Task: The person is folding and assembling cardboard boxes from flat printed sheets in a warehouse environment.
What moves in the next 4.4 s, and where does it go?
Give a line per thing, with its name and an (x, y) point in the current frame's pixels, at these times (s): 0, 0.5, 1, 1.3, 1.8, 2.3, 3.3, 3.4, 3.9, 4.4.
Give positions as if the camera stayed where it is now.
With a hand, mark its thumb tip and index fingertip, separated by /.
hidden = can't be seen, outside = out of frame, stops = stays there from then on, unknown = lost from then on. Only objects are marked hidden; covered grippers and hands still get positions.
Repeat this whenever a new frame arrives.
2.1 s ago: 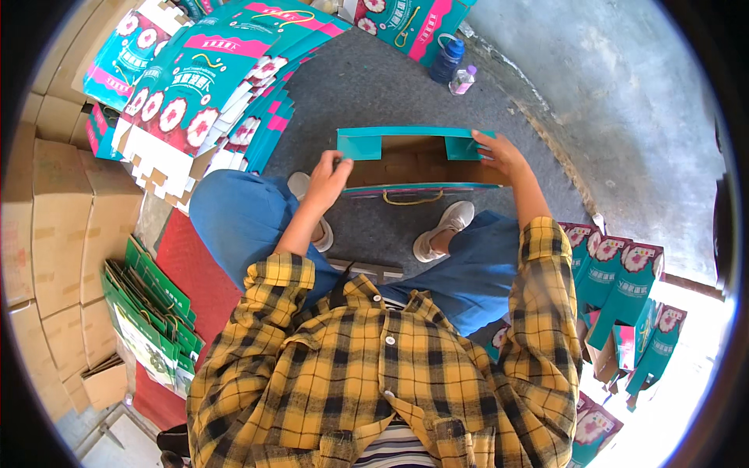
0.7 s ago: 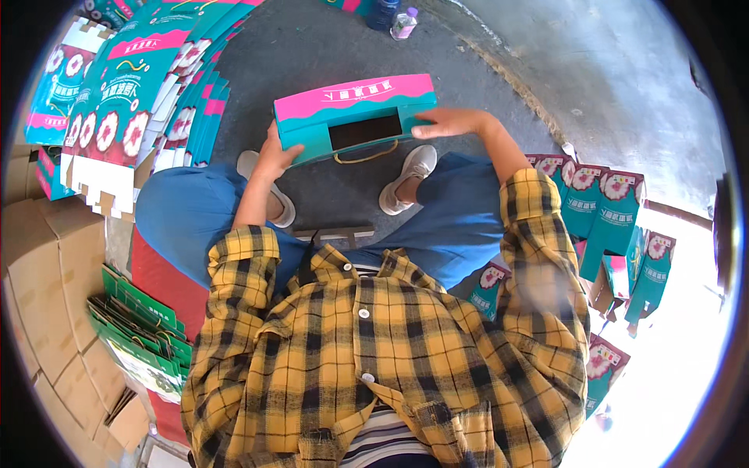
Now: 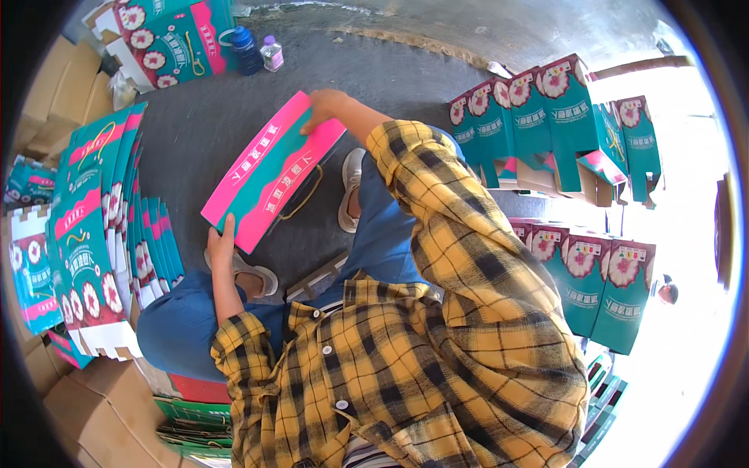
teal and pink printed cardboard box: (274, 172) (296, 67) (626, 95) (625, 85) (640, 106) (599, 108) stops
teal and pink printed cardboard box: (84, 240) (84, 240) (84, 240) (84, 240) (84, 240) (84, 240) (90, 271) (88, 274) (87, 251) (241, 166)
left hand: (229, 211)/(228, 219) (231, 157)/(214, 145) (564, 87)/(561, 25) (583, 140)/(609, 85) (434, 127)/(456, 74) (152, 241)/(136, 237) (114, 294)/(123, 277) (112, 301)/(119, 287) (144, 270)/(138, 271) (305, 235)/(280, 218)
right hand: (305, 133)/(315, 102) (391, 66)/(421, 19) (657, 173)/(677, 177) (646, 162)/(675, 171) (639, 107)/(660, 113) (638, 112)/(654, 113) (344, 138)/(341, 119) (342, 138)/(339, 120) (239, 141)/(231, 128) (279, 121)/(275, 116)

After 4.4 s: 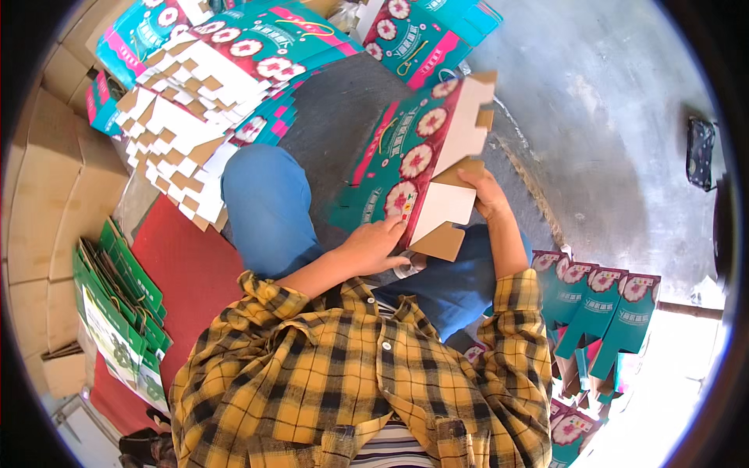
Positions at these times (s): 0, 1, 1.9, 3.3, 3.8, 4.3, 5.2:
teal and pink printed cardboard box: (412, 164) (410, 193) (430, 186) (428, 179) (405, 174) (382, 153) (389, 153)
left hand: (402, 250)/(397, 223) (378, 189)/(387, 171) (380, 235)/(416, 204) (408, 243)/(419, 219) (381, 234)/(396, 215) (348, 171)/(344, 142) (368, 187)/(363, 161)
right hand: (460, 166)/(455, 160) (461, 147)/(491, 124) (469, 147)/(467, 136) (481, 141)/(472, 120) (473, 157)/(470, 158) (445, 160)/(452, 143) (428, 178)/(425, 155)

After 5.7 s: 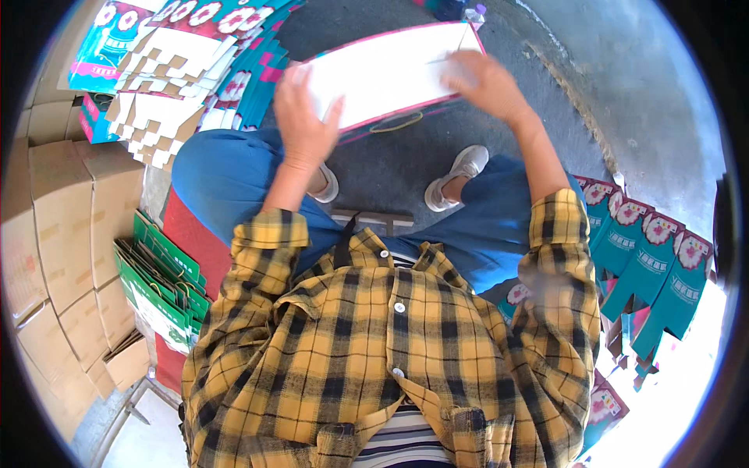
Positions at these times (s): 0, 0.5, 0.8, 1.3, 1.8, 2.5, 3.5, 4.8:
teal and pink printed cardboard box: (386, 77) (405, 126) (391, 85) (400, 73) (405, 108) (408, 110) (411, 110) (421, 107)
left hand: (338, 89)/(310, 65) (302, 90)/(330, 98) (306, 90)/(321, 84) (285, 89)/(308, 82) (341, 103)/(333, 103) (354, 117)/(336, 113) (358, 135)/(320, 97) (341, 109)/(338, 114)
right hand: (452, 72)/(455, 49) (492, 54)/(482, 78) (506, 60)/(495, 64) (501, 84)/(487, 84) (470, 88)/(477, 88) (474, 72)/(480, 71) (467, 102)/(463, 64) (472, 105)/(485, 86)

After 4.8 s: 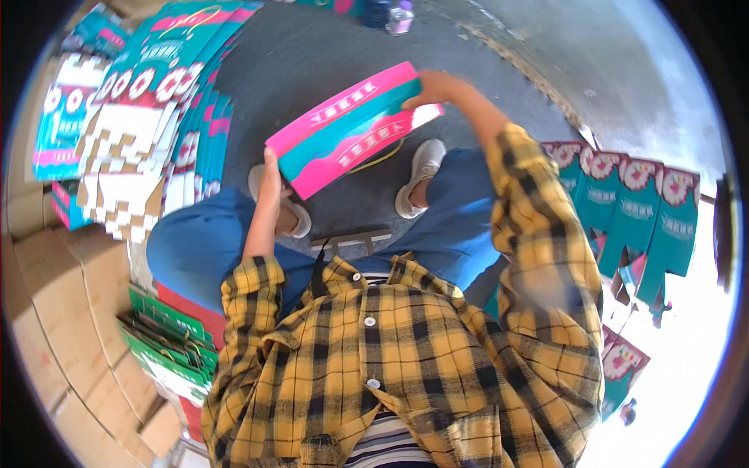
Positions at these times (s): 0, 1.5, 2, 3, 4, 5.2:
teal and pink printed cardboard box: (351, 129) (489, 174) (512, 156) (512, 156) (512, 156) (518, 170)
teal and pink printed cardboard box: (152, 73) (152, 73) (152, 73) (133, 95) (178, 14) (215, 26)
left hand: (285, 148)/(286, 152) (421, 169)/(420, 163) (348, 184)/(345, 163) (169, 108)/(156, 102) (133, 86)/(138, 56) (176, 107)/(181, 86)
right hand: (407, 106)/(417, 83) (497, 225)/(513, 221) (450, 176)/(467, 162) (348, 135)/(334, 111) (510, 84)/(515, 63) (478, 147)/(509, 140)

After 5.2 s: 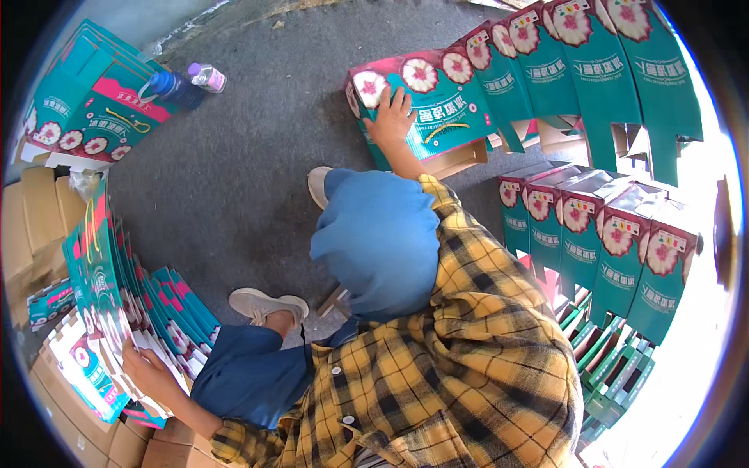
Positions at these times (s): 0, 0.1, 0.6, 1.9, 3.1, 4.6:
teal and pink printed cardboard box: (421, 108) (426, 106) (441, 102) hidden (304, 286) (304, 286)
teal and pink printed cardboard box: (99, 287) (101, 285) (99, 298) (125, 333) (193, 273) (201, 238)
left hand: (138, 348)/(127, 336) (140, 347)/(128, 334) (142, 362)/(127, 346) (139, 354)/(124, 345) (185, 267)/(176, 255) (233, 296)/(208, 264)

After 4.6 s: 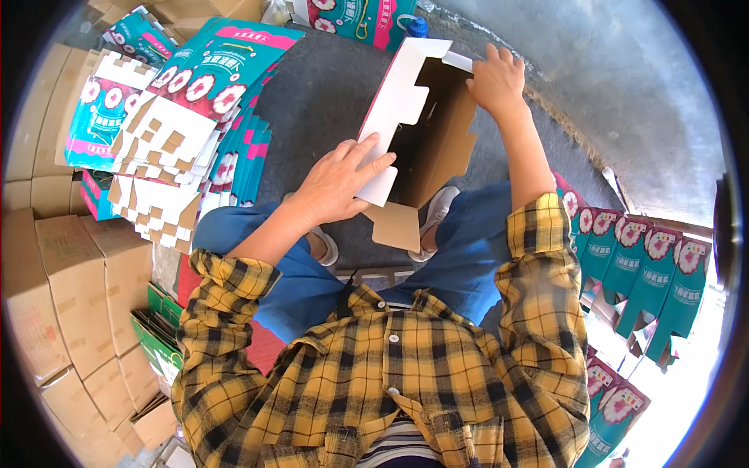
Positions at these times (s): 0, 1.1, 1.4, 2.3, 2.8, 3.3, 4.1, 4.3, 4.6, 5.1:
teal and pink printed cardboard box: (419, 135) (417, 145) (413, 134) (365, 132) (355, 132) (354, 136) (379, 165) (369, 128) (369, 121) (384, 161)
left hand: (361, 194)/(394, 152) (361, 215)/(372, 182) (386, 202)/(372, 163) (330, 186)/(322, 176) (350, 185)/(335, 157) (344, 184)/(325, 157) (276, 167)/(307, 164) (267, 164)/(296, 151) (265, 169)/(287, 157) (292, 174)/(301, 166)
right hand: (479, 72)/(479, 65) (466, 63)/(466, 77) (467, 60)/(460, 79) (432, 82)/(437, 96) (413, 138)/(398, 110) (405, 134)/(402, 114) (446, 83)/(436, 97) (467, 77)/(450, 80) (466, 81)/(455, 90) (445, 111)/(444, 115)

